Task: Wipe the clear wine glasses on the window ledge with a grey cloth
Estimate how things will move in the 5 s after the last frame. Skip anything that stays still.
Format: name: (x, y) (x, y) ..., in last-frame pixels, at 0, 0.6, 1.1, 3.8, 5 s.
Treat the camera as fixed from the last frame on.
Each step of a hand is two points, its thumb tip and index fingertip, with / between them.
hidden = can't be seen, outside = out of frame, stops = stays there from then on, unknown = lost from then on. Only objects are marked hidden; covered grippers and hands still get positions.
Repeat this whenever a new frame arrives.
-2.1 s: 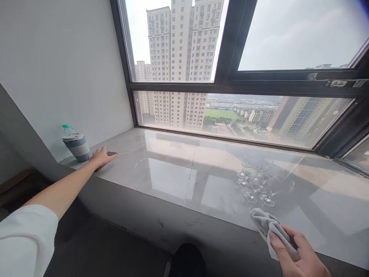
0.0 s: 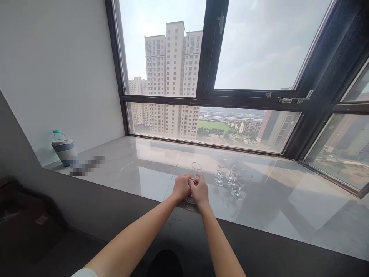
grey cloth: (191, 194) (191, 189) (210, 199) (214, 198) (213, 197)
clear wine glass: (196, 173) (182, 173) (181, 170) (163, 155) (163, 155)
left hand: (192, 182)/(194, 183) (188, 178)/(190, 181) (188, 174)/(187, 178) (90, 168)/(77, 162) (206, 175)/(204, 177)
right hand: (192, 180)/(194, 175) (196, 190)/(193, 186) (219, 194)/(220, 187) (214, 198)/(214, 194) (217, 197)/(216, 194)

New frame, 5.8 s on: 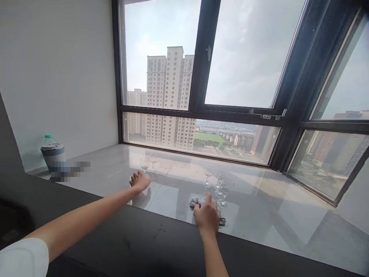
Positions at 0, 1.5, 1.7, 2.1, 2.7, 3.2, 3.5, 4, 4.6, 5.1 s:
grey cloth: (198, 206) (201, 206) (201, 206) (200, 207) (201, 207) (200, 207) (200, 206) (236, 213) (240, 211) (238, 209)
clear wine glass: hidden (171, 170) (153, 170) (141, 174) (142, 170) stops
left hand: (150, 178)/(145, 176) (176, 170)/(169, 168) (157, 170)/(151, 168) (145, 171)/(138, 171) (148, 179)/(143, 175) (150, 176)/(145, 173) (149, 176)/(145, 174) (150, 175)/(143, 174) (164, 187)/(162, 192) (223, 198)/(224, 192)
right hand: (202, 204)/(208, 194) (206, 206)/(207, 201) (205, 205)/(208, 200) (205, 206)/(208, 200) (205, 205)/(208, 200) (204, 206)/(208, 200) (204, 205)/(207, 199) (241, 210)/(246, 205) (245, 211)/(249, 208) (246, 211)/(249, 208)

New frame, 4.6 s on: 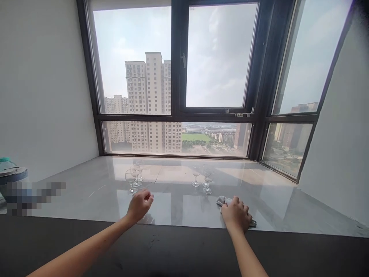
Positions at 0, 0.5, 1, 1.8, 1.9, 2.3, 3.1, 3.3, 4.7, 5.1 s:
clear wine glass: (208, 182) (204, 185) (185, 179) (150, 174) (149, 173) (150, 171) hidden hidden (148, 170) (149, 169)
left hand: (152, 195)/(151, 201) (211, 195)/(211, 189) (187, 195)/(189, 192) (158, 186)/(154, 182) (158, 186)/(153, 181) (158, 183)/(152, 179) unknown

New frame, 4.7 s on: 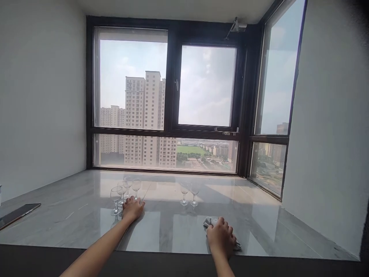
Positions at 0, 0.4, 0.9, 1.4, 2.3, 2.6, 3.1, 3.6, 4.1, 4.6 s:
clear wine glass: (184, 194) (184, 194) (184, 194) (184, 194) (184, 194) (184, 194) (184, 194) (184, 194) (180, 195) (132, 204)
left hand: (143, 201)/(140, 202) (143, 201)/(140, 202) (142, 201)/(140, 201) (142, 201)/(139, 202) (142, 201)/(139, 202) (142, 201)/(139, 202) (142, 201)/(140, 203) (183, 212)/(183, 203) (183, 210)/(184, 209) (138, 219)/(140, 217)

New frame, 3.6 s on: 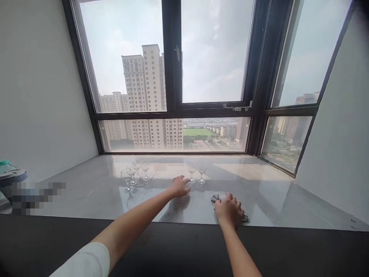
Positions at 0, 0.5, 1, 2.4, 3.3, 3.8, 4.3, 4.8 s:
clear wine glass: (191, 172) (186, 173) (141, 183) (139, 181) (143, 179) (141, 178) (141, 178) hidden
clear wine glass: (202, 173) (202, 173) (202, 173) (202, 173) (202, 173) (202, 173) (194, 178) (158, 188)
left hand: (190, 188)/(190, 181) (190, 187)/(191, 186) (149, 196)/(150, 194) (147, 195)/(145, 188) (151, 192)/(149, 186) (201, 189)/(202, 182) (198, 190)/(198, 193) (161, 206)/(165, 205)

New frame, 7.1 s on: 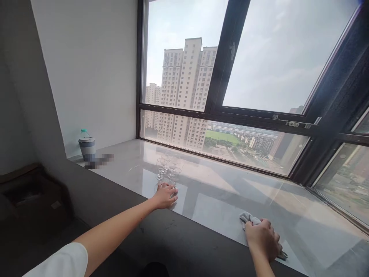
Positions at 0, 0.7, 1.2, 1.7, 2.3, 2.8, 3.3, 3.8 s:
grey cloth: (250, 222) (250, 220) (190, 174) (183, 175) (185, 174) (185, 175) (188, 173) (190, 176)
clear wine glass: (174, 178) (188, 187) (189, 184) (184, 184) (186, 184) (186, 185) (187, 183) (187, 187)
left hand: (177, 197)/(179, 193) (190, 213)/(190, 200) stops
right hand: (253, 219)/(261, 219) (253, 216)/(262, 212) (197, 174)/(195, 165) (184, 175)/(188, 167) (185, 175)/(187, 168) (190, 177)/(191, 165) (194, 174)/(193, 165) (186, 177)/(188, 166)

